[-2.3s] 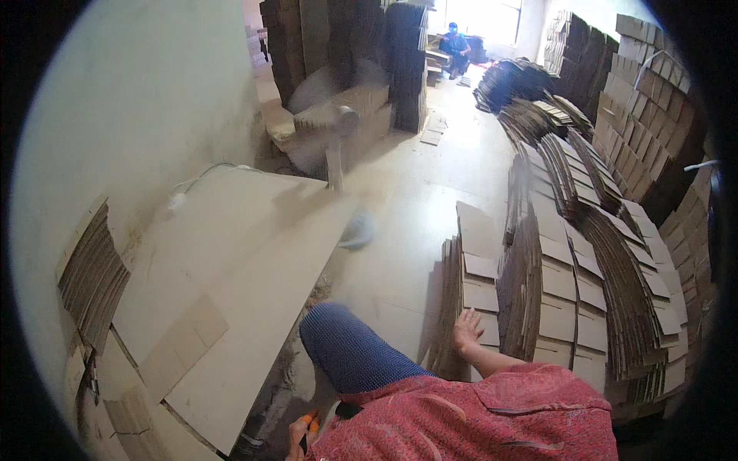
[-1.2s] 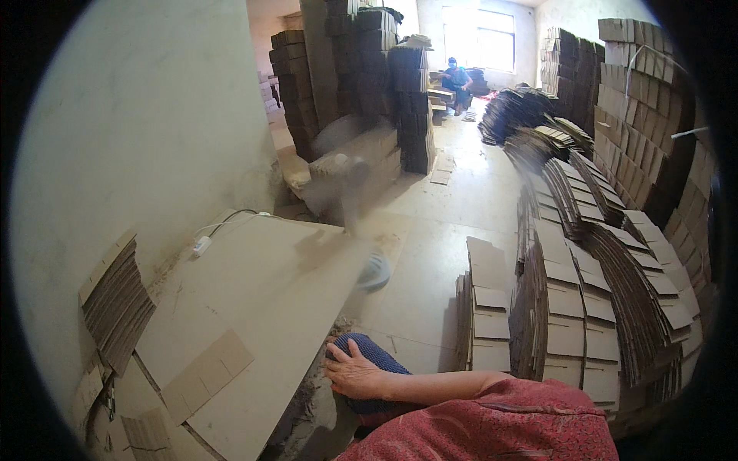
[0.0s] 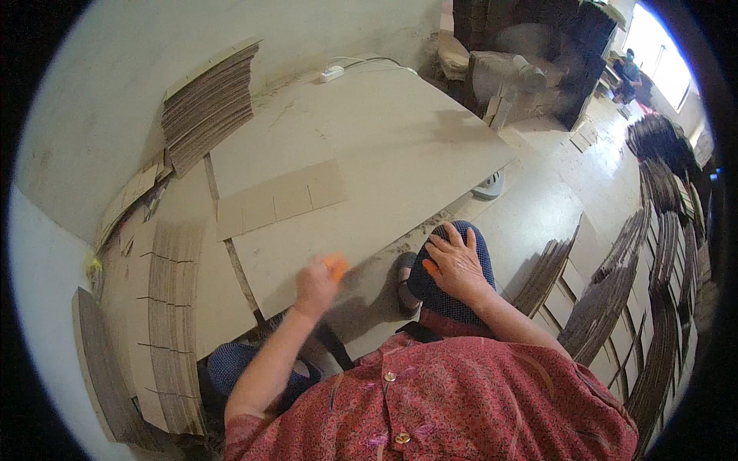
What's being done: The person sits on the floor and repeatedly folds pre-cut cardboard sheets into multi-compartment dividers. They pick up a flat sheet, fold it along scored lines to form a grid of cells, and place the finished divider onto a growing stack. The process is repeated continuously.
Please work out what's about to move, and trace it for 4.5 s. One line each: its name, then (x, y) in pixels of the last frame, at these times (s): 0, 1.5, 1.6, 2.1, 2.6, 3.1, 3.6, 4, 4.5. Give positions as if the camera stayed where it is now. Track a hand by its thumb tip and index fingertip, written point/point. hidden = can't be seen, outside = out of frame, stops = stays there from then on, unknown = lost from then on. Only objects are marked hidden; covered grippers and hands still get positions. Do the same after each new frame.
short slotted cardboard strip: (283, 199) (322, 268) (321, 269) (321, 266) (340, 254) (347, 243) (338, 245) (326, 249) (330, 247)
left hand: (346, 270)/(339, 258) (353, 317)/(362, 297) (354, 317)/(362, 298) (356, 313)/(364, 299) (328, 299)/(318, 278) (136, 303)/(129, 310) (139, 314)/(147, 326) (181, 303)/(170, 299) (179, 307)/(166, 288)
right hand: (428, 264)/(430, 248) (382, 259)/(378, 269) (382, 259)/(377, 268) (385, 267)/(380, 271) (408, 261)/(400, 262) (413, 253)/(404, 250) (406, 268)/(401, 266) (388, 254)/(380, 255) (390, 253)/(381, 255)

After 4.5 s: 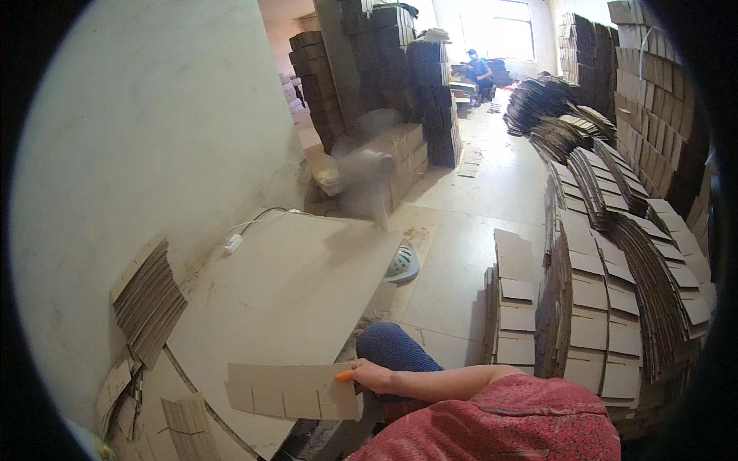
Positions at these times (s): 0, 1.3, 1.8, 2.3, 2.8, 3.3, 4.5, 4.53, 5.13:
short slotted cardboard strip: (292, 391) (287, 389) (211, 381) (245, 398) (247, 397) (263, 403) (241, 399) (244, 397) (283, 320)
long slotted cardboard strip: hidden hidden outside (291, 456) outside outside outside outside (315, 415)
long slotted cardboard strip: hidden hidden hidden hidden outside outside outside (275, 460) (299, 417)
long slotted cardboard strip: hidden hidden hidden hidden hidden hidden outside outside (277, 403)
left hand: outside outside (225, 433)/(219, 435) (217, 432)/(189, 421) (177, 457)/outside (258, 416)/(254, 413) (227, 415)/(225, 424) (230, 414)/(229, 424) (201, 397)/(204, 398)
right hand: (334, 376)/(330, 380) (352, 377)/(348, 381) (302, 382)/(295, 380) (303, 387)/(293, 371) (271, 385)/(257, 377) (291, 387)/(271, 381) (298, 386)/(266, 383) (299, 385)/(269, 383) (307, 304)/(287, 299)

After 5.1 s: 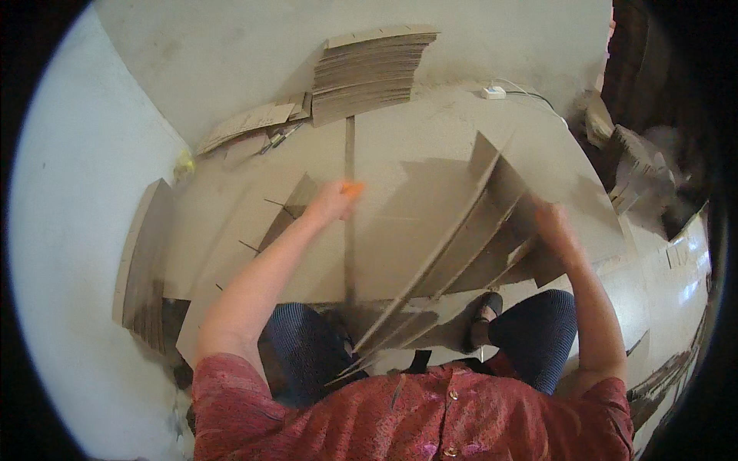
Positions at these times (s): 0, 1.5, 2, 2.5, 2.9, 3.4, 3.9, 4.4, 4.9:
short slotted cardboard strip: (513, 202) (547, 157) stops
long slotted cardboard strip: (450, 305) (505, 267) stops
long slotted cardboard strip: (432, 290) (488, 256) stops
long slotted cardboard strip: (429, 259) (483, 268) stops
stack of short cardboard strips: (369, 73) (369, 84) (364, 80) (371, 86) (374, 95) (368, 110) (333, 124) (326, 114) (355, 108)
left hand: (363, 189)/(362, 191) (339, 129)/(322, 119) (377, 152)/(357, 146) (334, 107)/(331, 117) (343, 112)/(345, 119) (382, 153)/(371, 155) (422, 209)/(408, 195) (317, 144)/(303, 98) (326, 107)/(329, 83)
right hand: (543, 212)/(532, 189) (461, 205)/(457, 194) (411, 158)/(412, 148) (390, 130)/(396, 126) (407, 101)/(418, 110) (424, 103)/(421, 121) (415, 129)/(418, 121) (419, 136)/(419, 153) (440, 147)/(448, 138)

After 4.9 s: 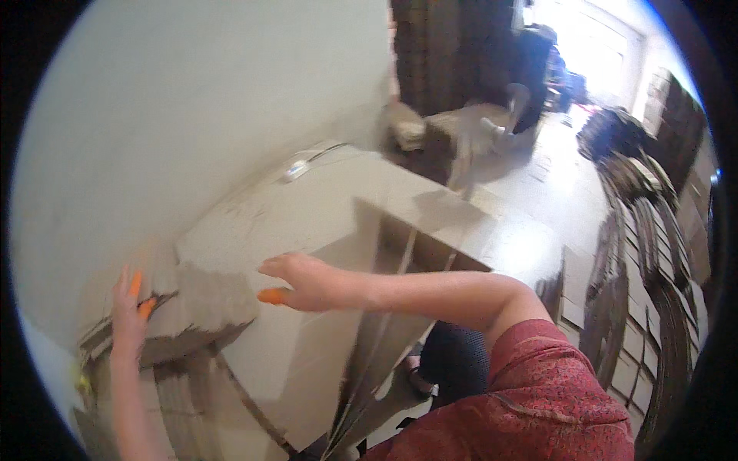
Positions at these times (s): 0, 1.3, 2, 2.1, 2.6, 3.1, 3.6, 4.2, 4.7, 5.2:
long slotted cardboard strip: (375, 340) (375, 340) (375, 340) (375, 340) (375, 340) (375, 340) (375, 340) (375, 340) (364, 388) (341, 418)
long slotted cardboard strip: (357, 334) (357, 334) (293, 412) (293, 413) (295, 400) (293, 397) (294, 391) (299, 387) (288, 396) (288, 396)
stack of short cardboard strips: (173, 302) (177, 342) stops
short slotted cardboard strip: hidden (296, 317) (352, 308) (357, 311) (368, 311) (369, 310) (368, 315) (366, 321) (373, 324) (376, 339)
left hand: (151, 298)/(141, 271) (322, 393)/(323, 367) (297, 396)/(293, 394) (294, 399)/(290, 396) (293, 389)/(289, 378) (291, 388)/(287, 374) (292, 384)/(288, 378) (348, 374)/(327, 363) (352, 370)/(340, 373) (297, 357)/(278, 352)
right hand: (271, 293)/(274, 274) (360, 321)/(354, 332) (452, 310)/(439, 306) (454, 308)/(440, 303) (465, 309)/(455, 298) (466, 306)/(455, 299) (465, 305)/(456, 301) (448, 331)/(442, 329) (453, 332)/(449, 329) (450, 335)/(441, 317)

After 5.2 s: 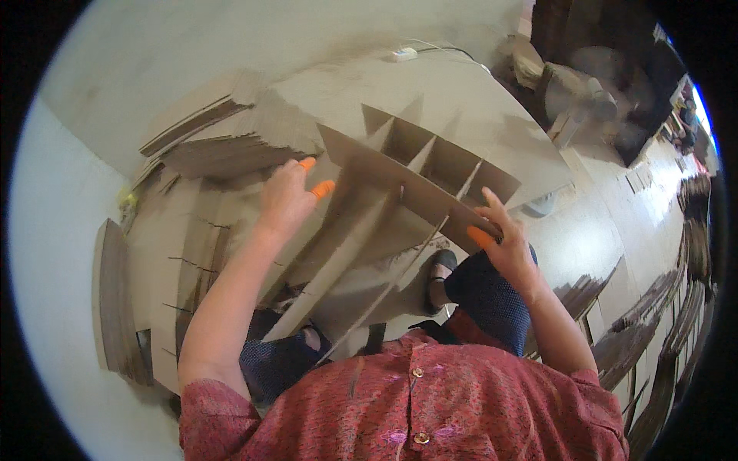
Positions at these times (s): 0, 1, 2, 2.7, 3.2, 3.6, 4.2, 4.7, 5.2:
long slotted cardboard strip: (311, 225) (311, 225) (311, 225) (311, 225) (301, 203) (259, 216) stops
short slotted cardboard strip: (406, 184) (393, 160) hidden (385, 149) stops
short slotted cardboard strip: hidden (196, 105) (359, 162) (371, 191) (378, 204) (384, 180) (378, 178) (372, 176) (372, 176)
short slotted cardboard strip: hidden hidden hidden hidden hidden (193, 117) (326, 155) (344, 196) (356, 218)
left hand: (332, 185)/(318, 176) (219, 107)/(219, 101) (280, 143)/(264, 125) (292, 174)/(281, 168) (302, 187)/(296, 179) (218, 112)/(217, 100) (289, 184)/(272, 154) (273, 170)/(273, 163) (268, 202)/(274, 198)
right hand: (477, 229)/(476, 203) (470, 172)/(464, 150) (471, 194)/(461, 181) (454, 225)/(454, 199) (457, 226)/(426, 196) (445, 200)/(431, 175) (429, 194)/(418, 179) (431, 246)/(423, 235) (420, 249)/(426, 205)

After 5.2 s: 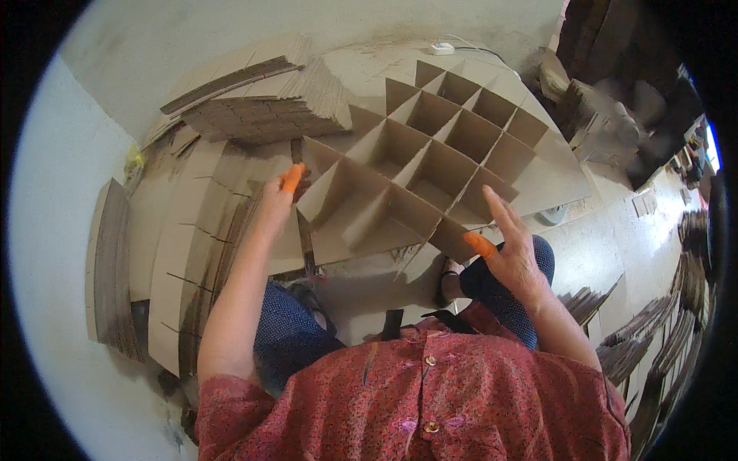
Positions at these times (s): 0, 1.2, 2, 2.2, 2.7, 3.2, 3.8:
short slotted cardboard strip: hidden hidden hidden hidden hidden (230, 60) (389, 150)
left hand: (300, 171)/(302, 169) (424, 249)/(432, 234) (262, 143)/(257, 150) (272, 111)/(256, 133) (308, 97)/(290, 89) (287, 54)/(284, 55) (368, 240)/(369, 209)
right hand: (467, 235)/(480, 191) (614, 268)/(638, 234) (550, 353)/(559, 350) (552, 351)/(561, 349) (552, 349)/(562, 346) (559, 322)/(574, 313) (461, 219)/(456, 205)

